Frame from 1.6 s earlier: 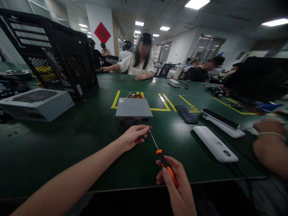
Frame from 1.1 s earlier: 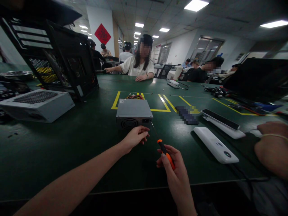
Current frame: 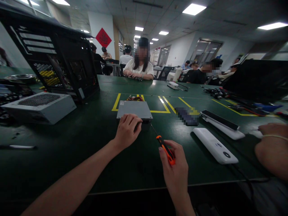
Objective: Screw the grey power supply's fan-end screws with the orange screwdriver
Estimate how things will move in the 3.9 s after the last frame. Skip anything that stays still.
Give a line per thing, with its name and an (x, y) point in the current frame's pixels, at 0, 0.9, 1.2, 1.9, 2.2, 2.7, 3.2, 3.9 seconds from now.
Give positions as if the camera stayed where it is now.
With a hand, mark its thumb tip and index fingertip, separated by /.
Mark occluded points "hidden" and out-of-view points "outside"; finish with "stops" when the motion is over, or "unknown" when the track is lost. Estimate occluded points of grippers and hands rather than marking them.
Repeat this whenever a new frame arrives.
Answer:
orange and black screwdriver: (163, 145) (164, 142) (163, 142) (164, 143) (166, 142) (166, 139) (167, 140) (169, 138)
left hand: (139, 123)/(141, 122) (137, 123)/(138, 118) (137, 123)/(138, 119) (138, 123)/(139, 119) (140, 125)/(141, 119) (143, 131)/(149, 127) (143, 131)/(151, 125) (142, 131)/(151, 124)
right hand: (163, 149)/(164, 143) (166, 147)/(168, 140) (165, 147)/(165, 142) (164, 148)/(164, 147) (166, 147)/(170, 145) (165, 147)/(171, 141) (167, 146)/(176, 140) (172, 144)/(171, 138)

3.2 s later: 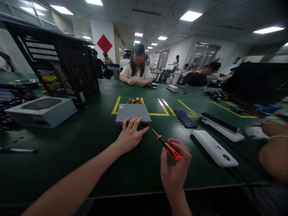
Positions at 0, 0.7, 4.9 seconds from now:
orange and black screwdriver: (164, 143) (166, 140) (98, 115)
grey power supply with coloured cables: (133, 116) (133, 116) (64, 138)
right hand: (165, 149)/(173, 142) (169, 146)/(169, 140) (94, 123)/(95, 116)

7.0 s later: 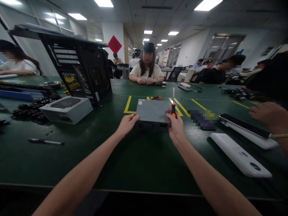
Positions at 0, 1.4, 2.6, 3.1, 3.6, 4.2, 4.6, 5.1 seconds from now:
orange and black screwdriver: (174, 108) (170, 110) (179, 108) (180, 115) (158, 128) (167, 129) (165, 131) (162, 132)
left hand: (139, 114)/(141, 116) (149, 134)/(153, 132) (144, 141)/(146, 139) (147, 142)/(148, 140) (146, 138)/(145, 138) (147, 139)/(150, 134) (148, 140)/(151, 134) (148, 140)/(152, 133)
right hand: (167, 113)/(169, 109) (167, 113)/(167, 113) (186, 108)/(187, 109) (190, 108)/(186, 111) (156, 127)/(158, 127) (169, 122)/(168, 126) (167, 124)/(166, 127) (162, 127)/(162, 129)

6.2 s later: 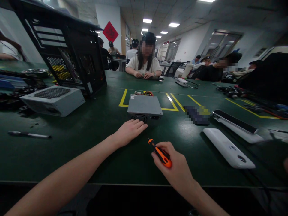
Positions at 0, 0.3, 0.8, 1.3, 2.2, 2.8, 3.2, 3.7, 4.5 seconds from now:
orange and black screwdriver: (156, 149) (158, 151) (160, 152) (158, 146) (167, 135) (172, 121) (163, 129) (161, 133) (168, 131)
left hand: (140, 131)/(147, 127) (145, 133)/(151, 130) (145, 127)/(154, 120) (142, 125)/(146, 121) (142, 124)/(146, 121) (143, 123)/(148, 119) (144, 124)/(148, 120) (149, 125)/(152, 126) (143, 123)/(149, 121)
right hand: (154, 154)/(156, 148) (158, 158)/(156, 147) (163, 153)/(158, 144) (161, 146)/(158, 139) (167, 143)/(169, 133) (175, 127)/(187, 117) (166, 131)/(166, 126) (163, 140)/(172, 128) (168, 136)/(170, 135)

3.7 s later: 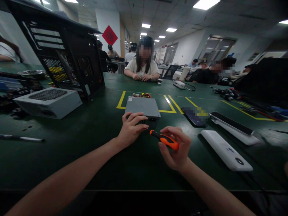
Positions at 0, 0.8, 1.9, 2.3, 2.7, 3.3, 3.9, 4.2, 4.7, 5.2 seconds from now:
orange and black screwdriver: (158, 136) (165, 134) (161, 134) (160, 137) (159, 140) (161, 133) stops
left hand: (146, 127)/(149, 128) (140, 126)/(146, 123) (141, 126)/(146, 123) (141, 126)/(146, 124) (141, 126)/(146, 123) (135, 122)/(140, 121) (139, 131)/(140, 129) stops
right hand: (160, 143)/(168, 131) (165, 139)/(166, 138) (159, 141)/(162, 139) (159, 148)/(159, 145) (157, 152)/(159, 147) (164, 144)/(166, 142) (160, 144)/(159, 142) (159, 144)/(159, 144) (163, 141)/(167, 137) (160, 141)/(158, 141)

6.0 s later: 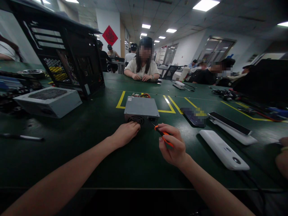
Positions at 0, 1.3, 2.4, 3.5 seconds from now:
orange and black screwdriver: (161, 132) (162, 132) (164, 136) (168, 135)
left hand: (137, 131)/(139, 131) (138, 129)/(147, 121) (138, 130)/(146, 121) (143, 132)/(146, 130)
right hand: (161, 141)/(160, 139) (162, 137)/(166, 134) (164, 139)/(170, 134) (171, 135)/(179, 130)

